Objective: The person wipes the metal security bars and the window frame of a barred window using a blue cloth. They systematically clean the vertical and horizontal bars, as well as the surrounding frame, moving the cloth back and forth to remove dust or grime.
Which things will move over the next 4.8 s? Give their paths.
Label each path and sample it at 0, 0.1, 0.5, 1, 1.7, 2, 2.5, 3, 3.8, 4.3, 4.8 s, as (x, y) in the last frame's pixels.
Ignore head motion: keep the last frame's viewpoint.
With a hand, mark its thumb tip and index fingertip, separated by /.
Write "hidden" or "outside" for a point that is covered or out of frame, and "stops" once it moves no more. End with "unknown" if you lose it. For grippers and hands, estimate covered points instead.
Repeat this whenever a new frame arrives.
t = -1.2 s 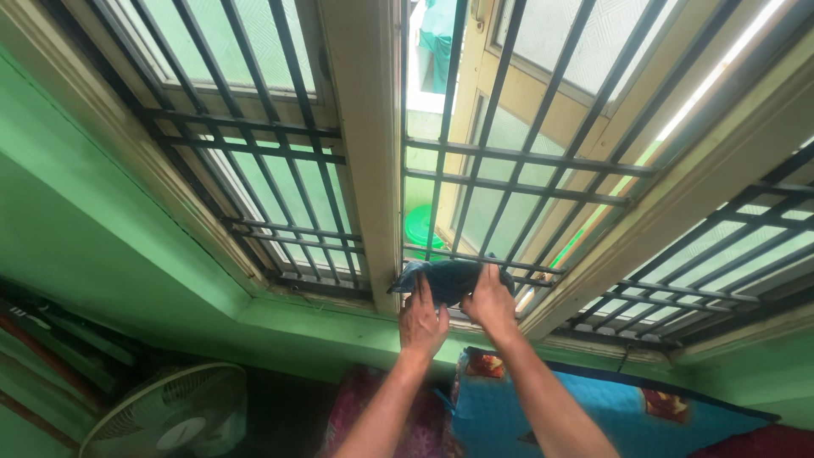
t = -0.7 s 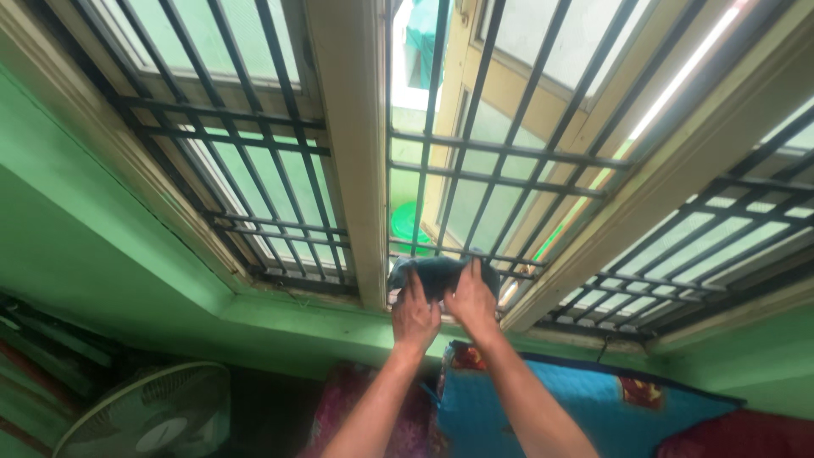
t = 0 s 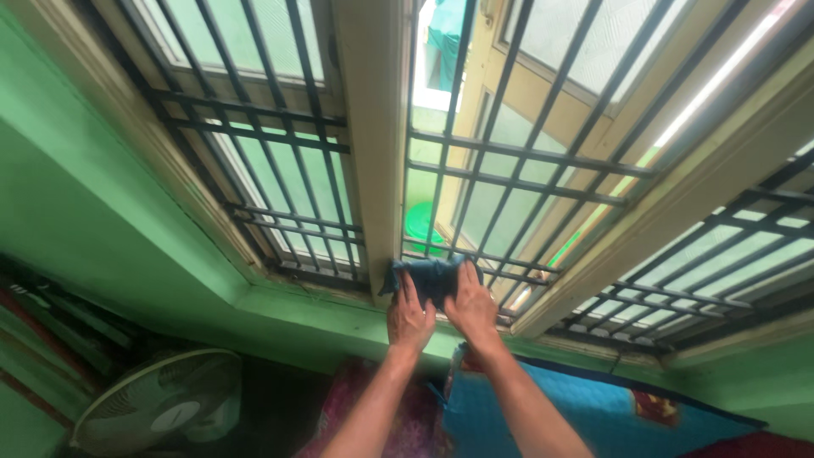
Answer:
blue cloth: (431, 279) (435, 280) (432, 276) (428, 261) (432, 276) (455, 274) (430, 269) (428, 270) (391, 297) (371, 282) (376, 283)
left hand: (430, 304)/(402, 272) (431, 306)/(402, 272) (427, 300)/(405, 257) (422, 279)/(418, 252) (420, 307)/(417, 271) (421, 266)/(422, 252) (416, 285)/(418, 256) (418, 286)/(419, 260) (389, 347)/(355, 314) (399, 377)/(369, 339) (395, 376)/(375, 343)
right hand: (448, 301)/(465, 264) (447, 303)/(466, 265) (441, 305)/(458, 267) (430, 292)/(438, 261) (431, 311)/(438, 271) (430, 280)/(437, 251) (426, 296)/(433, 261) (433, 280)/(430, 264) (405, 269)/(405, 251) (402, 269)/(396, 255) (396, 277)/(394, 258)

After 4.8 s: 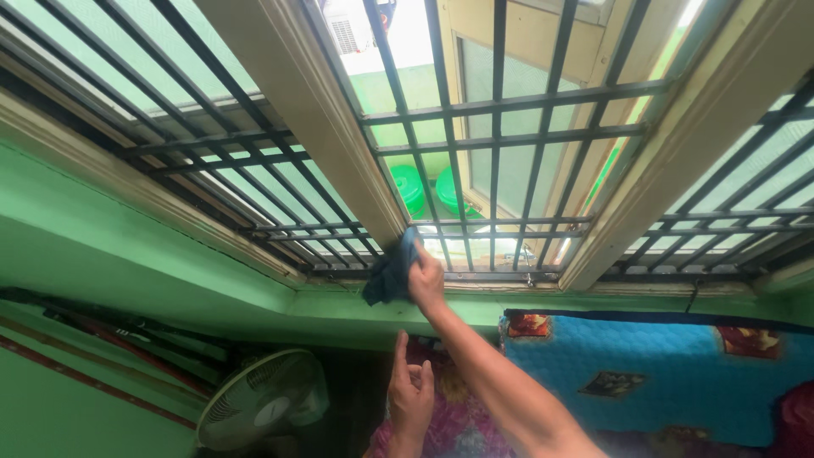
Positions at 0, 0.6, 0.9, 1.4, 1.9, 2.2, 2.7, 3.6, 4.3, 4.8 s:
blue cloth: (393, 271) (408, 251) (408, 256) (417, 255) (430, 231) (439, 282) (435, 275) (434, 276) (454, 265) (451, 277)
left hand: (428, 363)/(401, 333) (426, 369)/(412, 344) (427, 372)/(416, 349) (432, 390)/(425, 367) (418, 362)/(412, 342) (425, 364)/(426, 350) (419, 376)/(421, 364) (431, 358)/(421, 338) (437, 370)/(425, 348) (427, 375)/(425, 363)
right hand: (412, 260)/(406, 241) (410, 254)/(415, 223) (388, 266)/(417, 227) (421, 251)/(413, 237) (434, 229)/(435, 213) (442, 291)/(434, 285) (419, 275)/(421, 260) (428, 279)/(427, 264) (435, 277)/(445, 257) (445, 274)/(439, 259)

